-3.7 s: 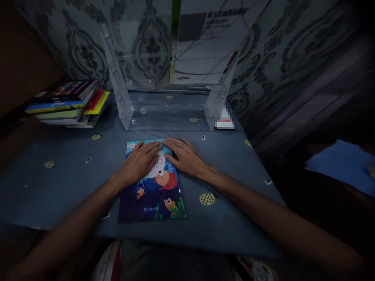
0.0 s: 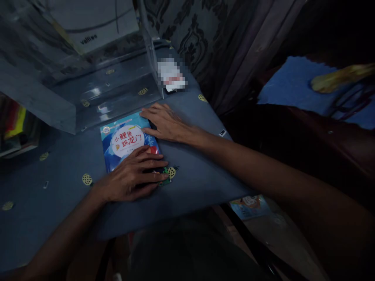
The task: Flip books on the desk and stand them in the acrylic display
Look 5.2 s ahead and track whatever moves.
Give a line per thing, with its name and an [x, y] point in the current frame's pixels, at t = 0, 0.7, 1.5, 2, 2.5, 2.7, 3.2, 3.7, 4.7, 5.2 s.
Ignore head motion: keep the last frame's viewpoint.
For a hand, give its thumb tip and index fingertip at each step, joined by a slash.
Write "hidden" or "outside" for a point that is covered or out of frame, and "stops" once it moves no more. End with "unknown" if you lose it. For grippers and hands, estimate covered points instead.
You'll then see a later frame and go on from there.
blue children's book with cartoon carp cover: [132, 151] [135, 157] [141, 155] [137, 156] [133, 157] [132, 156] [134, 157] [133, 156] [130, 158] [128, 157]
left hand: [156, 184]/[171, 179] [143, 157]/[154, 149] [116, 136]/[120, 126] [115, 136]/[119, 127] [115, 137]/[118, 127] [118, 134]/[122, 124] [137, 141]/[142, 130] [135, 139]/[135, 126] [151, 201]/[165, 189] [153, 199]/[163, 189]
right hand: [141, 130]/[140, 118] [144, 136]/[139, 119] [141, 135]/[138, 116] [145, 165]/[143, 134] [155, 185]/[149, 148] [150, 193]/[146, 153] [152, 146]/[148, 133] [152, 136]/[147, 123] [150, 135]/[147, 121] [150, 145]/[149, 121]

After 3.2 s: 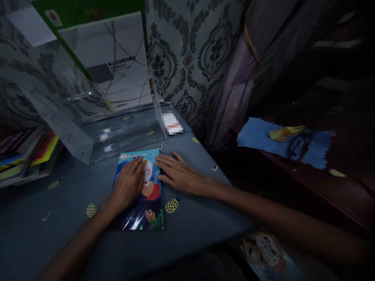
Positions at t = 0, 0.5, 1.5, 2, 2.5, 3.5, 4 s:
left hand: [143, 172]/[148, 162] [142, 169]/[142, 159] [154, 235]/[168, 222] [156, 233]/[166, 221] [166, 221]/[166, 217] [140, 225]/[149, 213] [133, 255]/[151, 244]
right hand: [157, 177]/[153, 165] [156, 168]/[152, 157] [155, 167]/[153, 155] [154, 176]/[154, 155] [156, 164]/[152, 153] [152, 200]/[146, 197] [158, 242]/[148, 236]

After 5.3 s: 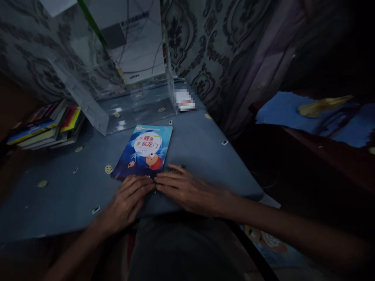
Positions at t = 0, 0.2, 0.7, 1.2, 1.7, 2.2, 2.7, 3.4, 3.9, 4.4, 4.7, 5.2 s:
left hand: [142, 194]/[157, 189] [143, 202]/[158, 189] [143, 207]/[155, 189] [123, 192]/[121, 173] [137, 202]/[138, 181] [154, 208]/[155, 192] [154, 205]/[160, 190] [165, 177]/[169, 163] [172, 149]/[175, 140] [171, 145]/[174, 138] [163, 138]/[163, 131] [145, 133]/[147, 128]
right hand: [170, 193]/[155, 191] [171, 193]/[154, 189] [167, 201]/[153, 192] [143, 206]/[137, 192] [147, 202]/[137, 191] [164, 199]/[153, 192] [169, 189]/[155, 182] [171, 157]/[161, 151] [174, 139]/[166, 132] [175, 138]/[167, 132] [175, 139]/[167, 132] [171, 139]/[167, 133]

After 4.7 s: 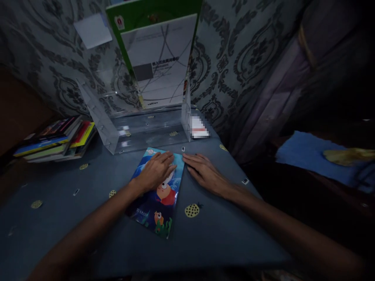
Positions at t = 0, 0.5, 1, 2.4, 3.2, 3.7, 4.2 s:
blue children's book with cartoon carp cover: [157, 187] [156, 187] [154, 188] [157, 181] [170, 167] [164, 117] [160, 96]
left hand: [175, 166]/[175, 158] [156, 157]/[157, 150] [154, 157]/[157, 150] [151, 152]/[149, 153] [148, 157]/[146, 139] [140, 112]/[139, 100] [136, 94]/[134, 82]
right hand: [188, 168]/[179, 159] [183, 168]/[178, 160] [174, 176]/[176, 158] [171, 192]/[179, 164] [187, 161]/[185, 160] [184, 110]/[184, 111] [182, 90]/[181, 89]

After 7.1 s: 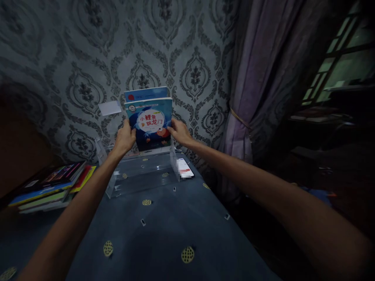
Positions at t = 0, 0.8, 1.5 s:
blue children's book with cartoon carp cover: [151, 126] [154, 132] [154, 134]
left hand: [136, 130]/[135, 123] [136, 134]/[132, 125] [136, 138]/[134, 135]
right hand: [167, 128]/[167, 127] [169, 134]/[169, 131] [170, 138]/[168, 132]

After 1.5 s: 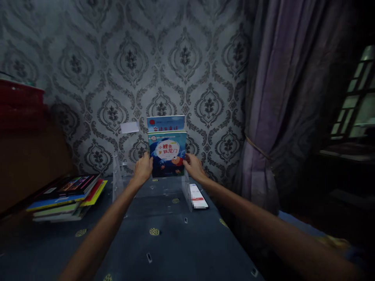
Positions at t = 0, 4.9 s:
left hand: [151, 158]/[149, 154] [152, 151]/[150, 145]
right hand: [184, 161]/[182, 154] [187, 141]/[179, 142]

